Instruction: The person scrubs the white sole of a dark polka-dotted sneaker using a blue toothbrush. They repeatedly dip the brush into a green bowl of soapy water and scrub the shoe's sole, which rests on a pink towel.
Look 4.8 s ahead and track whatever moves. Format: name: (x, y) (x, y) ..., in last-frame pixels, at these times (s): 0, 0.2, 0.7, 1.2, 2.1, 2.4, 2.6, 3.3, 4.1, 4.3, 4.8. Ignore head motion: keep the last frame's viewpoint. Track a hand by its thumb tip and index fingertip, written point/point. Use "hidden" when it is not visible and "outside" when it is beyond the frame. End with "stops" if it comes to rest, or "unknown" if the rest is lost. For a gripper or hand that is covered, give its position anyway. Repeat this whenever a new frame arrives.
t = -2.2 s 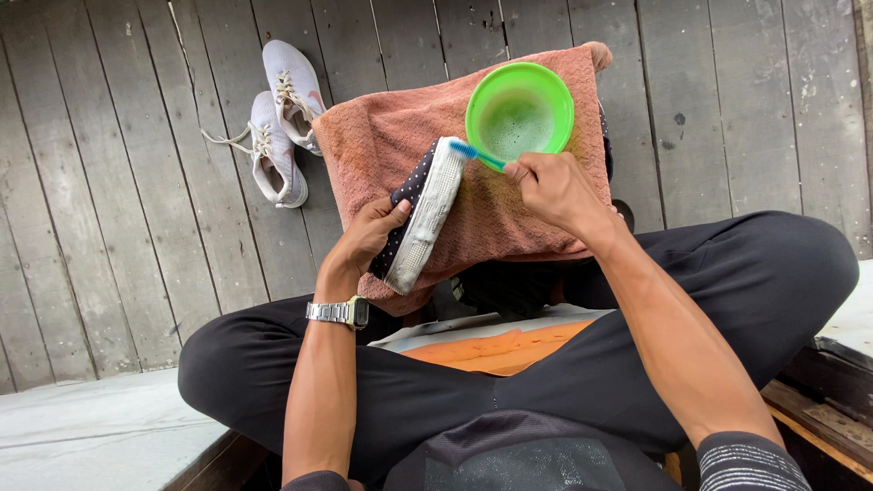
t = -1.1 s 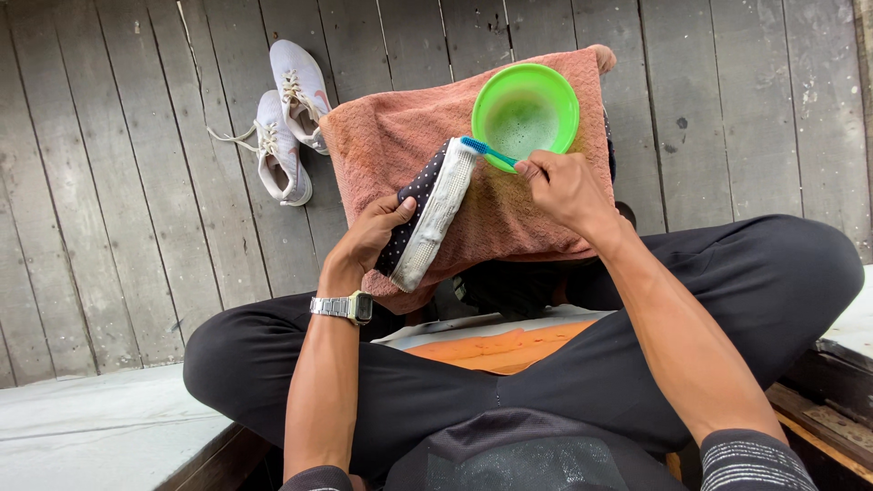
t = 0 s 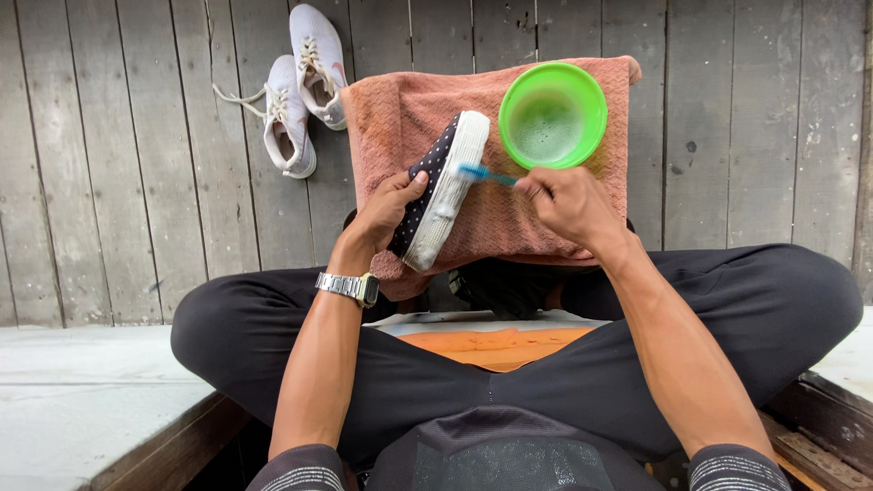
dark polka-dotted sneaker with white sole: (441, 191) (440, 194) (442, 192) (444, 191) (450, 190) (447, 190) (446, 194) (443, 169) stops
blue toothbrush: (499, 179) (493, 189) (488, 193) (493, 186) (475, 235) (470, 240) (475, 232) (483, 205) (482, 214) (479, 230) (477, 234)
left hand: (428, 175)/(441, 185) (429, 175)/(439, 185) (430, 177)/(437, 186) (433, 177)/(441, 188) (432, 176)/(438, 188) (433, 175)/(441, 188) (433, 172)/(445, 180) (425, 154)/(441, 162) (426, 154)/(440, 170) stops
right hand: (517, 183)/(532, 208) (514, 178)/(532, 207) (509, 182)/(524, 210) (507, 190)/(527, 210) (492, 235)/(508, 250) (489, 243)/(503, 257) (494, 222)/(503, 237) (498, 216)/(515, 232) (495, 222)/(515, 236) (495, 235)/(511, 245) (496, 239)/(510, 249)

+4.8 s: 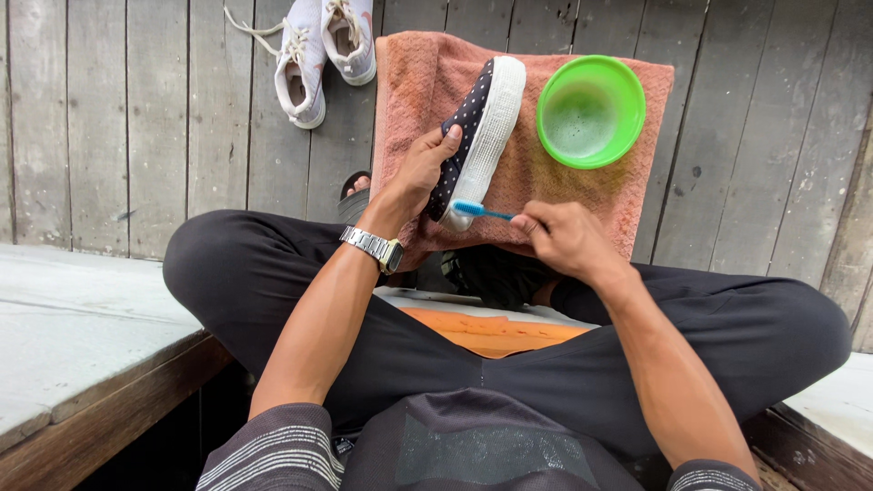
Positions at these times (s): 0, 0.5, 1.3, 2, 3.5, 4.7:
dark polka-dotted sneaker with white sole: (477, 143) (478, 144) (477, 144) (477, 145) (477, 168) (473, 172)
blue toothbrush: (496, 214) (488, 232) (487, 241) (480, 249) (511, 199) (518, 197)
left hand: (463, 117)/(470, 141) (463, 121)/(472, 139) (462, 123)/(473, 140) (463, 123)/(474, 138) (466, 136)/(476, 157) (470, 147)/(470, 168)
right hand: (516, 223)/(526, 236) (510, 232)/(523, 243) (507, 238)/(522, 247) (501, 252)/(512, 256) (527, 212)/(535, 229) (542, 195)/(548, 216)

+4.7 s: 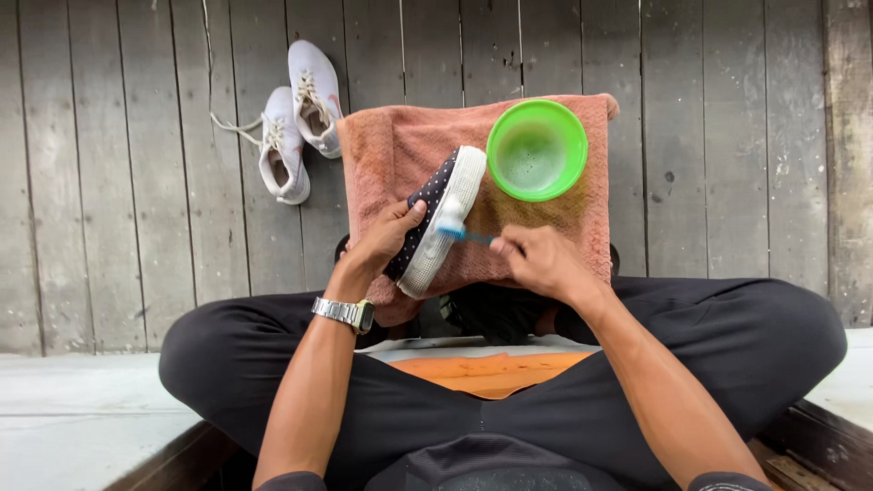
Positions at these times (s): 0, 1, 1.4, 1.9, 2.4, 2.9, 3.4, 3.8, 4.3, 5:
blue toothbrush: (479, 237) (477, 237) (479, 233) (481, 237) (478, 235) (486, 223) (472, 241) (482, 241) (471, 249) (467, 251)
right hand: (499, 232)/(511, 250) (494, 248)/(503, 260) (496, 238)/(509, 252) (500, 238)/(511, 250) (499, 228)/(509, 244) (499, 232)/(513, 246) (488, 260)/(502, 271) (497, 253)/(507, 268) (480, 271)/(493, 280) (483, 258)/(495, 269)

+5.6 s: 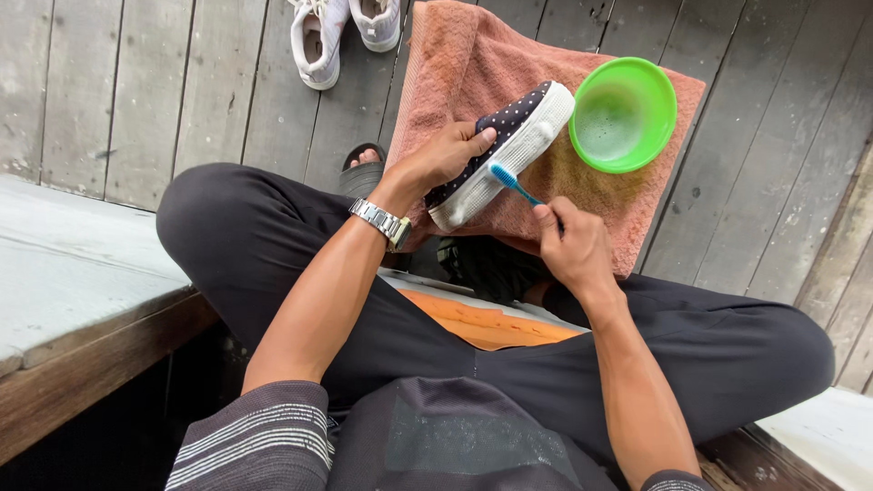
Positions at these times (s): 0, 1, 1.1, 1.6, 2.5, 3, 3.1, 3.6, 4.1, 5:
dark polka-dotted sneaker with white sole: (499, 154) (497, 155) (496, 155) (497, 156) (498, 155) (471, 165) (461, 166) (462, 168) (461, 170) (444, 179)
blue toothbrush: (524, 192) (495, 228) (509, 207) (510, 211) (503, 217) (543, 186) (532, 196) (546, 179) (523, 197) (525, 189)
left hand: (494, 135)/(490, 156) (494, 134)/(489, 153) (494, 134)/(491, 154) (493, 138)/(486, 159) (494, 135)/(490, 155) (464, 136)/(457, 156) (457, 133)/(454, 154) (457, 145)/(449, 164) (461, 148)/(454, 169) (450, 154)/(441, 172)
right hand: (531, 215)/(539, 229) (511, 238)/(517, 246) (521, 223)/(526, 236) (519, 232)/(527, 243) (521, 221)/(528, 236) (554, 204)/(556, 225) (551, 202)/(552, 222) (549, 200)/(552, 220) (544, 199)/(550, 225) (542, 196)/(546, 224)

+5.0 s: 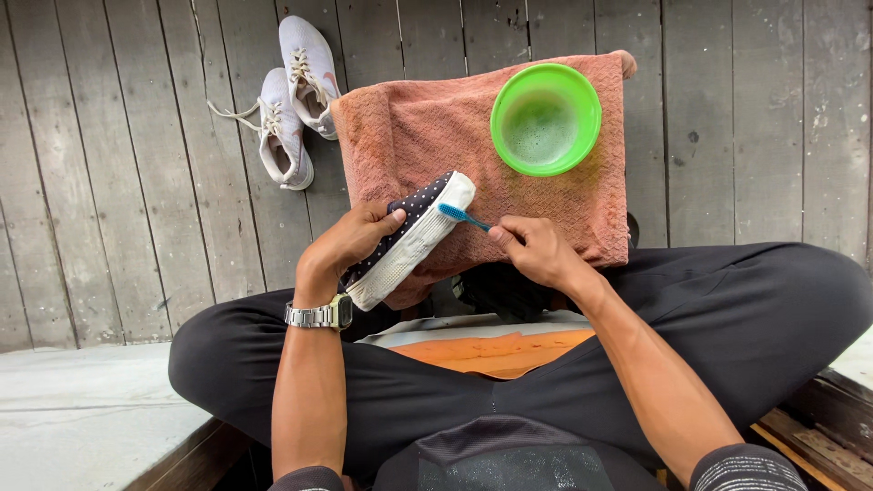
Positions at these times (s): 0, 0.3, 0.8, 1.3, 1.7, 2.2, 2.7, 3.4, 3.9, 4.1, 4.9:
dark polka-dotted sneaker with white sole: (406, 239) (408, 239) (407, 239) (408, 241) (408, 239) (408, 239) (409, 238) (407, 238) (408, 239) (408, 238) (419, 223)
blue toothbrush: (477, 222) (477, 221) (477, 223) (492, 206) (490, 204) (495, 199) (488, 209) (482, 210) (482, 213) (497, 199) (499, 196)
right hand: (494, 224)/(511, 246) (491, 227)/(507, 249) (496, 222)/(511, 243) (503, 213)/(513, 236) (504, 211)/(516, 236) (505, 212)/(513, 236) (500, 218)/(510, 240) (499, 213)/(512, 240) (498, 213)/(510, 236) (507, 210)/(521, 233) (510, 209)/(525, 230)

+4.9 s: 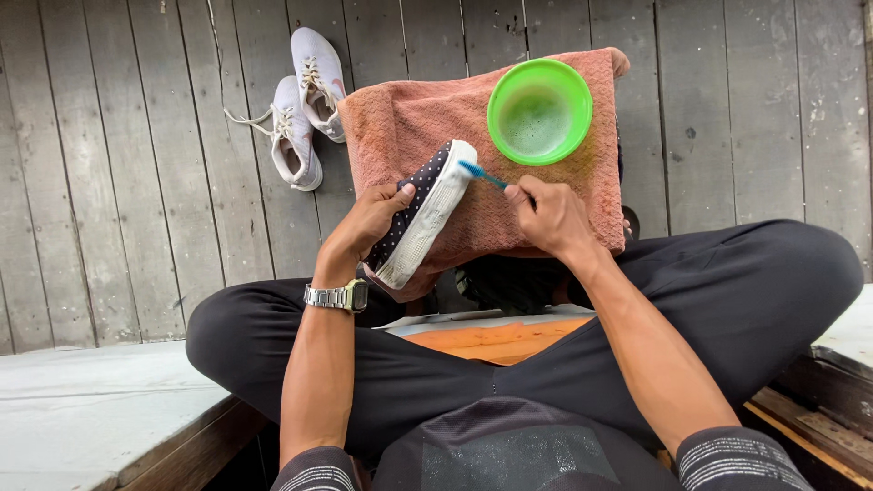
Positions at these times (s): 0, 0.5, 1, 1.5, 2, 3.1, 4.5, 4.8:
dark polka-dotted sneaker with white sole: (421, 213) (421, 213) (422, 213) (409, 204) (406, 200) (398, 200) (435, 197) (434, 198)
blue toothbrush: (495, 180) (472, 208) (474, 201) (501, 196) (504, 194) (493, 206) (475, 208) (477, 208)
left hand: (409, 192)/(412, 208) (404, 193)/(410, 206) (406, 190)/(413, 202) (396, 187)/(400, 201) (393, 177)/(401, 190) (379, 183)/(383, 196) (420, 186)/(430, 198) (421, 187)/(430, 198)
right hand: (506, 191)/(521, 213) (489, 212)/(505, 224) (489, 206)/(505, 220) (484, 226)/(524, 226) (503, 226)/(527, 220) (500, 235)/(520, 220) (489, 207)/(510, 225) (496, 213)/(505, 229)

